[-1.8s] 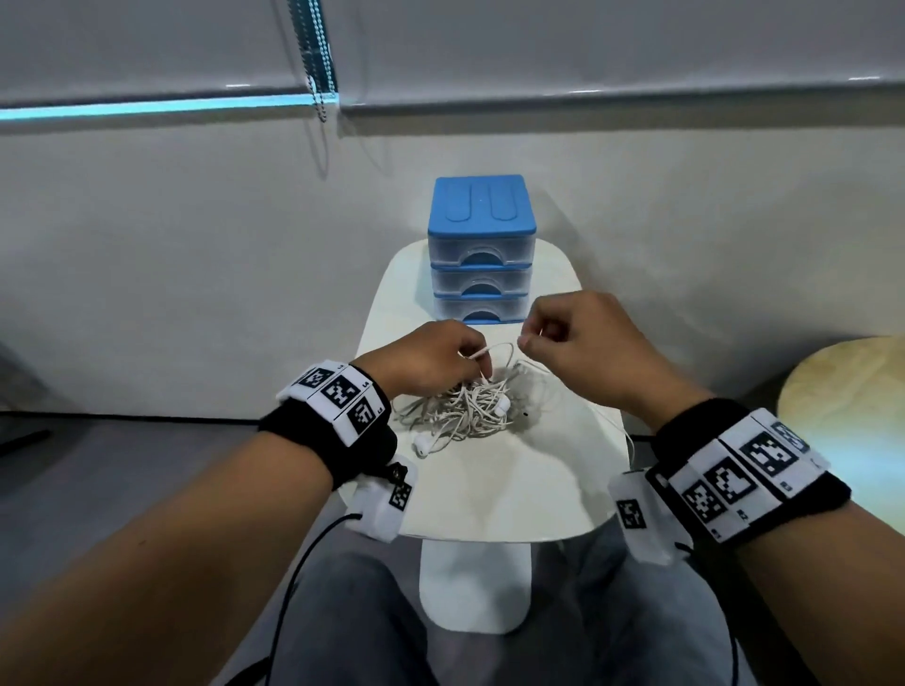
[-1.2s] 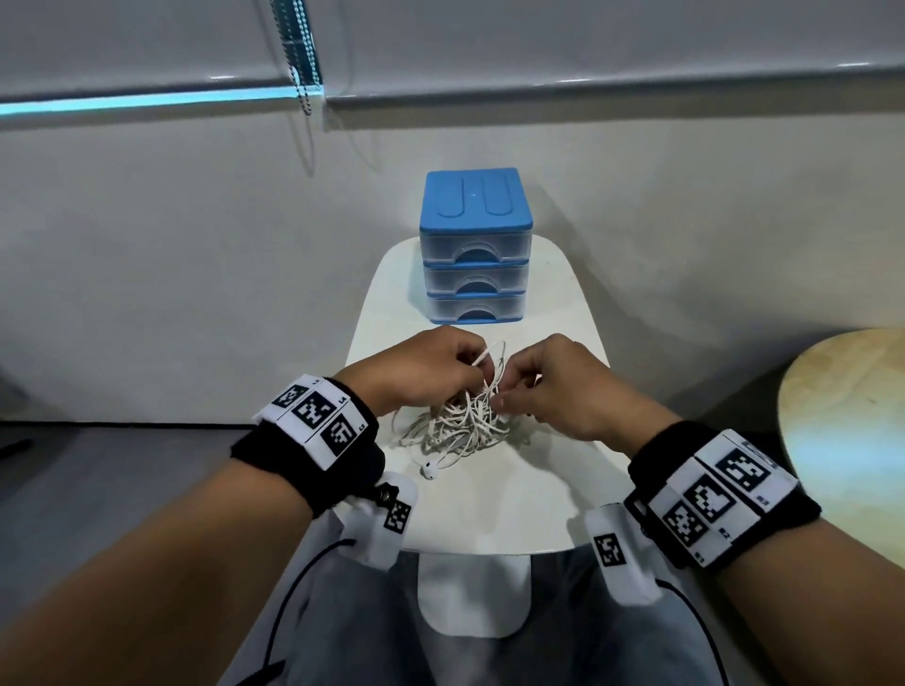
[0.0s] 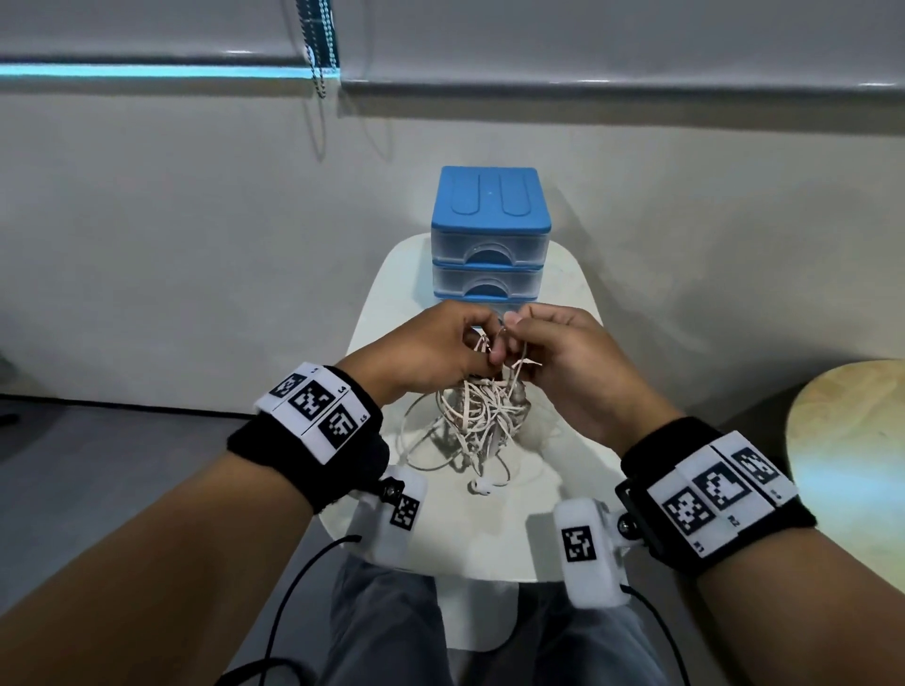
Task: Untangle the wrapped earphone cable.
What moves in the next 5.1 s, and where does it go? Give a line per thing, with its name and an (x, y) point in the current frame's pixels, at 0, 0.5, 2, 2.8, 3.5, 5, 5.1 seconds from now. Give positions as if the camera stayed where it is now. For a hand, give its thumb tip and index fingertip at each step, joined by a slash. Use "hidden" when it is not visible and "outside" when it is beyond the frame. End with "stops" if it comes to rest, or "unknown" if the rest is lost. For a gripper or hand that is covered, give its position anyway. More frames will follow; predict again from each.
tangled white earphones: (481, 409) (490, 411) (459, 424) (454, 403) (464, 399) (464, 413) (466, 415)
left hand: (496, 369)/(499, 359) (507, 358)/(530, 354) (493, 358)/(492, 360) (472, 347)/(478, 319) (435, 423)/(425, 421) (430, 399)/(441, 413) (428, 406)/(450, 415)
right hand: (508, 322)/(521, 348) (528, 299)/(519, 323) (606, 249)/(633, 277) (506, 392)/(499, 391) (493, 369)/(494, 374) (489, 403)/(492, 409) (494, 404)/(500, 412)

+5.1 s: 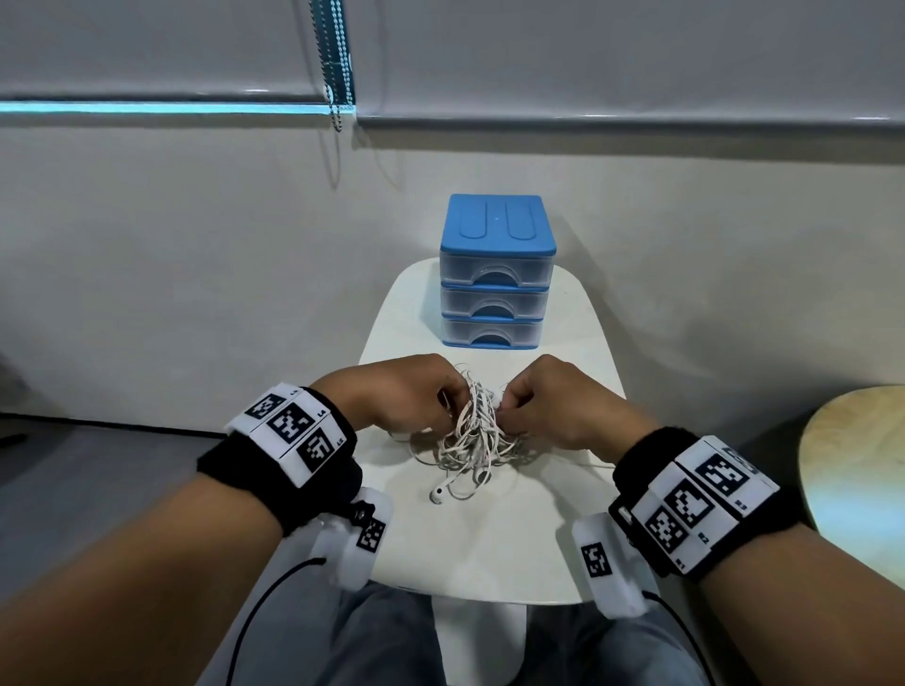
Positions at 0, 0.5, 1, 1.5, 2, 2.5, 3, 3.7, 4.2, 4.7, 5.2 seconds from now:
tangled white earphones: (474, 433) (487, 432) (492, 433) (493, 420) (488, 437) (522, 432) (503, 415) (504, 429) (478, 456) (459, 465) (517, 421)
left hand: (436, 424)/(457, 432) (453, 419)/(475, 422) (483, 433)/(487, 432) (483, 401)/(470, 410) (487, 356)/(475, 356) (527, 401)/(532, 397) (512, 350)/(478, 375) (524, 388)/(495, 402) (499, 384)/(488, 398) (444, 415)/(489, 412) (496, 438)/(510, 410)
right hand: (502, 422)/(507, 430) (517, 428)/(525, 433) (509, 422)/(522, 435) (527, 384)/(524, 374) (500, 422)/(494, 404) (513, 242)/(506, 259) (567, 255)/(563, 190) (590, 242)/(574, 231) (548, 393)/(523, 365) (480, 481)/(502, 477) (537, 340)/(544, 359)

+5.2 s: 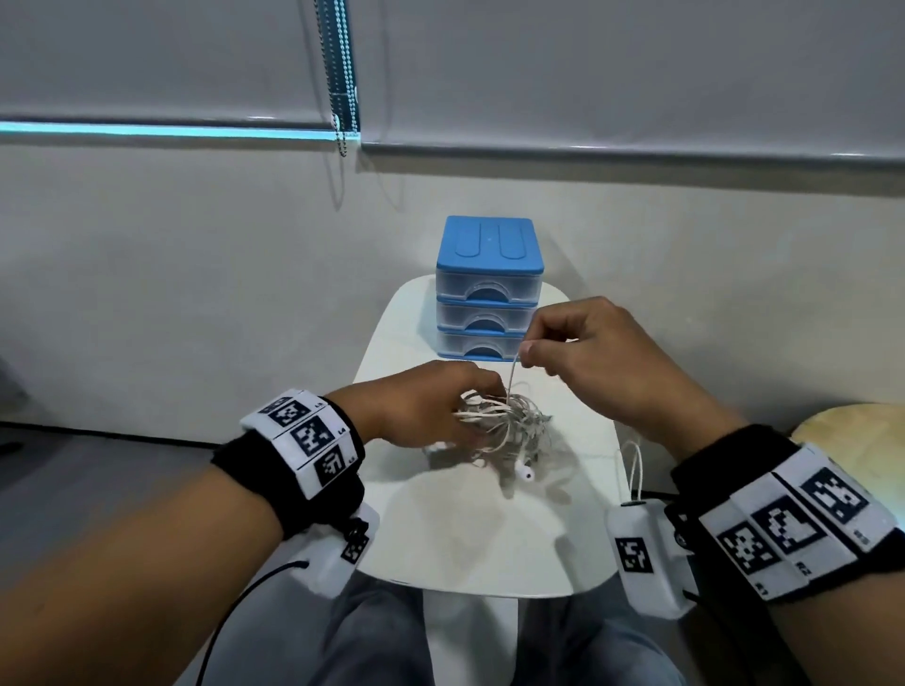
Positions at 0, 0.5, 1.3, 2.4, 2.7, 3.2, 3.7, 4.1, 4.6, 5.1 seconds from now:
tangled white earphones: (505, 426) (475, 457) (465, 456) (474, 458) (467, 456) (476, 461) stops
left hand: (486, 443)/(499, 416) (480, 426)/(471, 434) (475, 402)/(495, 371) (494, 375)/(477, 407) (503, 372)/(496, 386) (490, 388)/(497, 388) (502, 364)/(500, 394) (492, 394)/(494, 400) (485, 403)/(487, 406) (508, 400)/(508, 402)
right hand: (524, 350)/(529, 368) (512, 392)/(519, 402) (498, 420)/(504, 424) (562, 274)/(563, 376) (511, 331)/(534, 385) (481, 362)/(502, 392) (516, 255)/(550, 270) (517, 285)/(515, 313) (699, 226)/(687, 265) (597, 359)/(600, 327)

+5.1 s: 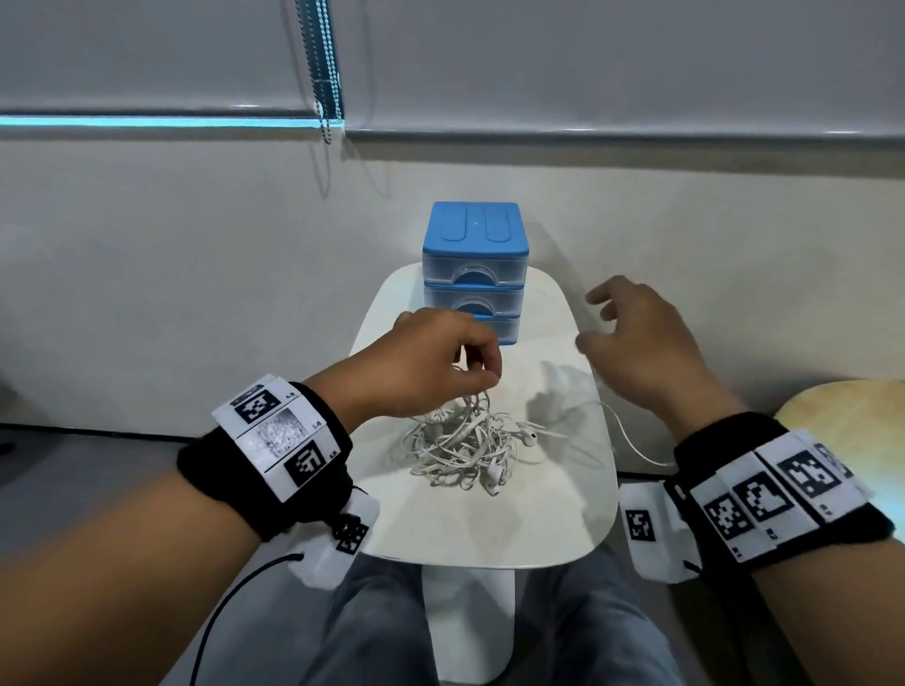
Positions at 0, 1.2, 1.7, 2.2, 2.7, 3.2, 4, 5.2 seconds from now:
tangled white earphones: (462, 443) (464, 443) (457, 427) (455, 428) (455, 424) (459, 428) (463, 426) (467, 424)
left hand: (493, 378)/(494, 380) (466, 394)/(466, 404) (460, 315)/(460, 334) (474, 302)/(490, 334) (433, 224)/(460, 220) (488, 286)/(492, 301) (477, 317)/(472, 262) (487, 345)/(490, 311)
right hand: (581, 337)/(584, 306) (537, 400)/(540, 406) (478, 385)/(494, 402) (484, 329)/(469, 301) (484, 307)/(478, 342) (525, 229)/(492, 245) (565, 151)/(538, 185) (498, 330)/(481, 316)

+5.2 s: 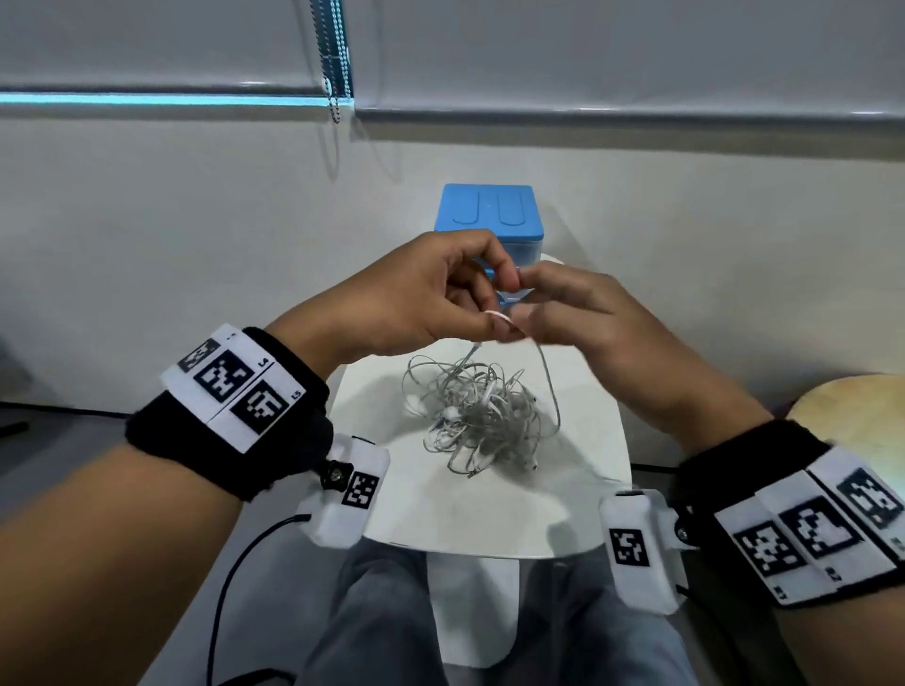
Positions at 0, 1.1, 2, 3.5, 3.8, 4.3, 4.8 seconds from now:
tangled white earphones: (479, 412) (489, 417) (479, 413) (470, 432) (466, 432) (460, 432) (460, 443)
left hand: (501, 330)/(505, 295) (459, 419)/(440, 405) (448, 372)/(478, 365) (448, 414)/(450, 420) (454, 416)/(438, 417) (417, 388)/(444, 393) (444, 414)/(453, 415)
right hand: (513, 315)/(495, 300) (534, 330)/(539, 354) (521, 366)/(523, 385) (504, 423)/(518, 436) (522, 433)/(525, 450) (516, 442)/(518, 464) (522, 458)/(506, 444)

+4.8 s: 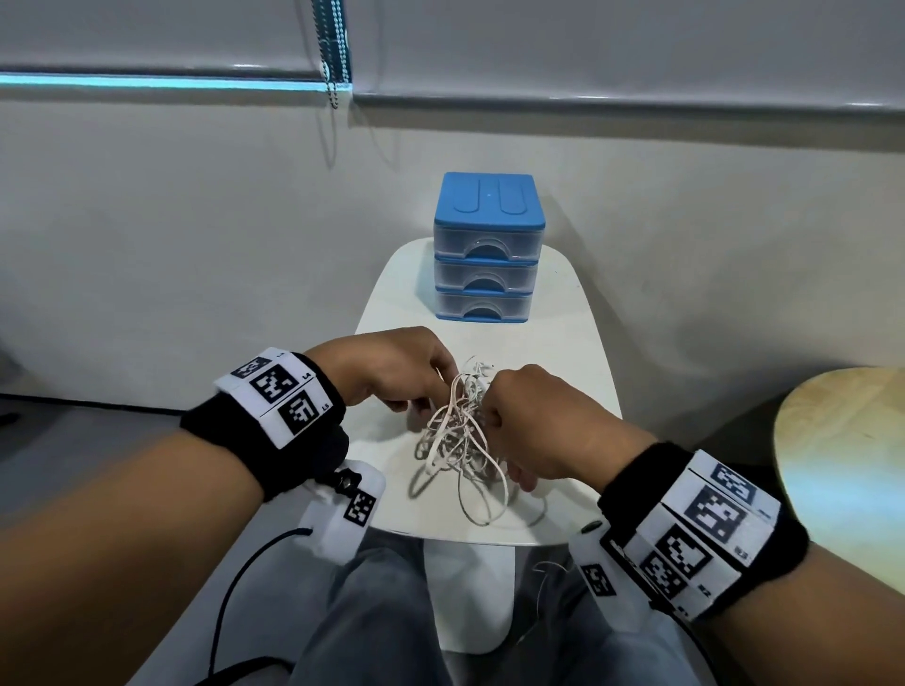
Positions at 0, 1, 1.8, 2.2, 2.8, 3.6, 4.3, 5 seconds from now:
tangled white earphones: (461, 431) (501, 418) (495, 421) (493, 416) (505, 415) (478, 417) (486, 443) (489, 445)
left hand: (444, 403)/(454, 404) (488, 318)/(501, 319) (485, 335)/(471, 355) (467, 298)/(464, 322) (484, 382)/(483, 374) (425, 439)/(488, 412) (486, 415)/(485, 434) (478, 405)/(483, 417)
right hand: (523, 447)/(507, 433) (511, 329)/(496, 330) (511, 378)/(513, 389) (506, 355)/(488, 331) (519, 268)/(512, 297) (538, 428)/(531, 414) (530, 407)/(528, 413) (535, 415)/(511, 404)

